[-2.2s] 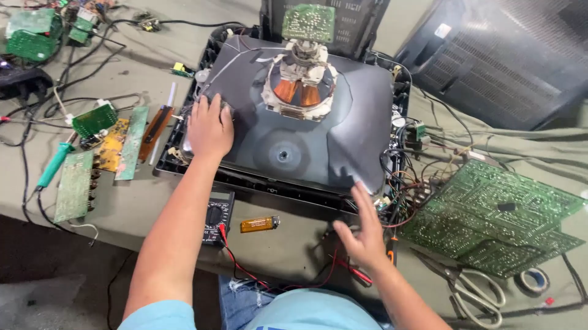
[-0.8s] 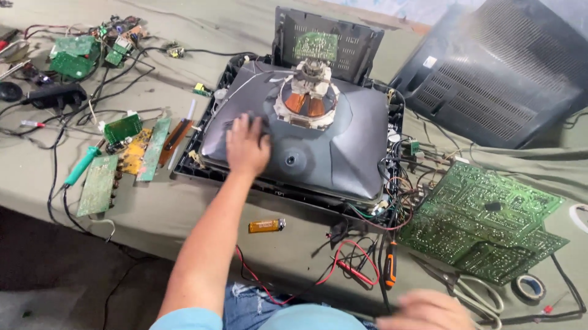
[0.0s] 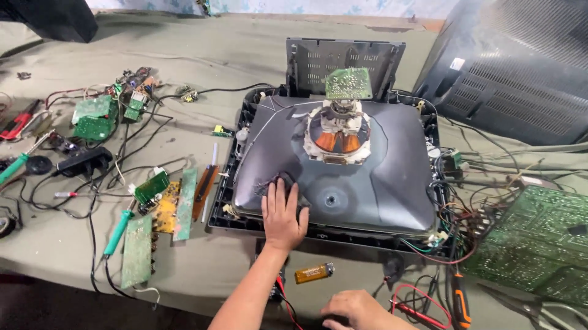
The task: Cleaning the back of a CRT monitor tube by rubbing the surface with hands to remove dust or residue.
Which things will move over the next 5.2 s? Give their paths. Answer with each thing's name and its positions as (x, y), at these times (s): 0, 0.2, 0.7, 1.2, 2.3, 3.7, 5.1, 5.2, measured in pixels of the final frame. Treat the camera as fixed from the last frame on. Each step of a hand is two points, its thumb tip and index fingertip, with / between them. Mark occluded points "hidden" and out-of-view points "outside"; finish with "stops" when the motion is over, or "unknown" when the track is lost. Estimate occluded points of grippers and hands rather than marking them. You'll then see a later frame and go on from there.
dark cleaning cloth: (280, 190) (276, 172) (260, 178) (273, 153) (270, 178) (308, 143) (268, 164) (261, 157)
left hand: (306, 208)/(296, 185) (290, 181)/(281, 162) (275, 185)/(263, 167) (283, 149)/(275, 140) (285, 182)/(271, 167) (308, 137)/(303, 131) (275, 165)/(264, 153) (270, 157)/(259, 147)
right hand: (323, 323)/(321, 318) (315, 315)/(313, 312) (312, 308)/(309, 307) (381, 314)/(374, 308) (390, 299)/(386, 295) (343, 278)/(338, 273) (344, 285)/(339, 279) (345, 285)/(339, 279)

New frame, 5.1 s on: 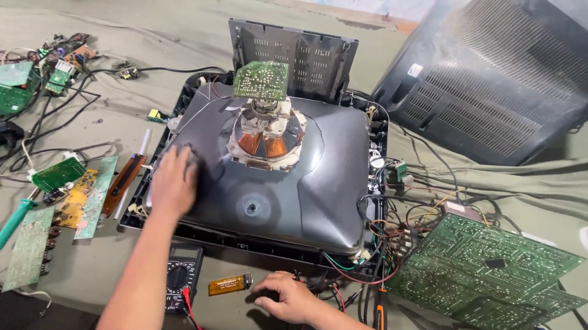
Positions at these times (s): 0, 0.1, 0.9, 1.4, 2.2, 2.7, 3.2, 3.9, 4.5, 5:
dark cleaning cloth: (187, 160) (181, 152) (185, 155) (183, 155) (208, 185) (195, 163) (217, 170) (245, 192) (312, 191) (306, 216)
left hand: (194, 162)/(187, 147) (190, 154)/(182, 140) (193, 162)/(188, 143) (197, 160)/(188, 145) (228, 202)/(213, 175) (212, 171)/(200, 153) (240, 180)/(226, 152) (269, 207)/(255, 177) (327, 212)/(324, 180) (309, 241)/(323, 214)

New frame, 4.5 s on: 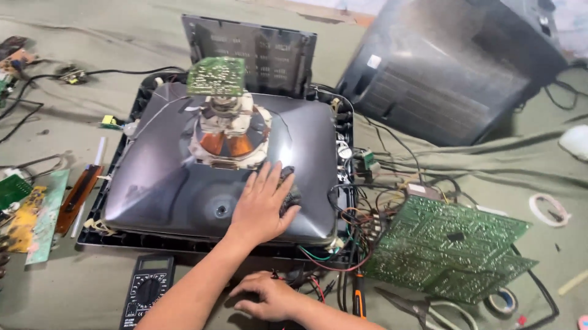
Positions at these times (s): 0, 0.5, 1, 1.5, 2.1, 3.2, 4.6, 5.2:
dark cleaning cloth: (281, 187) (277, 212) (285, 266) (312, 219) (288, 148) (289, 125) (276, 171) (282, 161)
left hand: (297, 207)/(293, 175) (283, 238)/(294, 209) (286, 289)/(295, 256) (276, 261)/(267, 219) (182, 143)/(162, 129) (180, 133)/(172, 118) (179, 121)/(165, 113) (179, 121)/(165, 114)
right hand: (235, 305)/(228, 296) (239, 308)/(233, 297) (291, 296)/(296, 252) (329, 223)/(317, 208) (285, 150)/(288, 137) (278, 129)/(292, 113) (264, 169)/(274, 146) (267, 163)/(279, 142)

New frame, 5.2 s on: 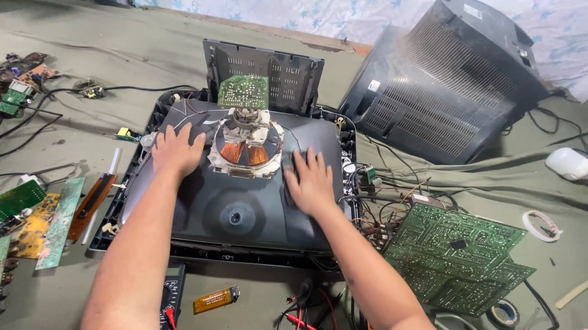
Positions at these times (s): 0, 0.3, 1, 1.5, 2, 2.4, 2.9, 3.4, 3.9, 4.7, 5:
dark cleaning cloth: (298, 171) (292, 180) (294, 175) (295, 176) (298, 133) (298, 123) (300, 139) (295, 169) (302, 153) (310, 145) (316, 152)
left hand: (203, 133)/(188, 127) (203, 132)/(188, 126) (203, 133)/(188, 128) (199, 134)/(189, 127) (198, 135)/(189, 126) (200, 134)/(191, 125) (203, 132)/(190, 124) (201, 133)/(185, 126) (199, 133)/(178, 127) (198, 144)/(177, 135) (200, 143)/(170, 137)
right hand: (285, 173)/(294, 154) (281, 180)/(291, 159) (286, 174)/(292, 156) (286, 178)/(293, 159) (290, 131)/(295, 121) (286, 117)/(294, 114) (291, 137)/(299, 128) (283, 169)/(294, 152) (290, 154)/(304, 140) (298, 139)/(308, 131) (307, 150)/(318, 138)

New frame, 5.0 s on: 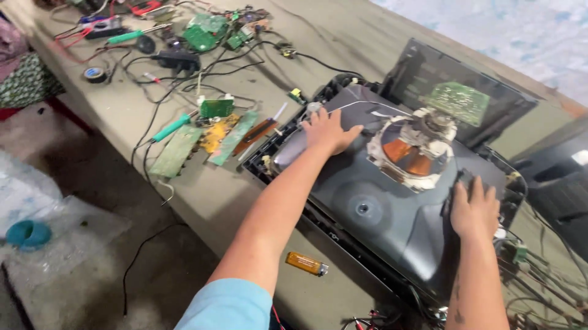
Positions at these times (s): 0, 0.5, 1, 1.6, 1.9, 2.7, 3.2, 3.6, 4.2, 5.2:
dark cleaning cloth: (467, 191) (441, 204) (455, 191) (438, 198) (435, 206) (458, 197) (446, 198) (448, 197) (447, 197) (442, 208)
right hand: (461, 184)/(477, 178) (432, 193)/(450, 180) (452, 184)/(471, 175) (425, 191)/(444, 173) (427, 195)/(448, 177) (452, 194)/(476, 184) (438, 195)/(460, 180) (440, 192)/(462, 177) (439, 193)/(461, 178) (437, 203)/(460, 186)

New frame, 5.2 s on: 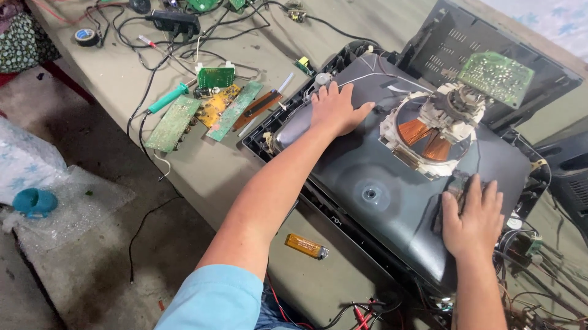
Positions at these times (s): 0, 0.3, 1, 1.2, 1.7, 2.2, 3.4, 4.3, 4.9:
dark cleaning cloth: (457, 197) (472, 176) (478, 174) (467, 198) (467, 184) (465, 184) (456, 194) (455, 189) (468, 180)
right hand: (452, 191)/(479, 174) (467, 173)/(492, 160) (462, 174)/(489, 163) (453, 193)/(481, 178) (462, 183)/(490, 169) (458, 181)/(486, 165) (449, 184)/(477, 167) (452, 181)/(471, 160) (464, 174)/(487, 159)

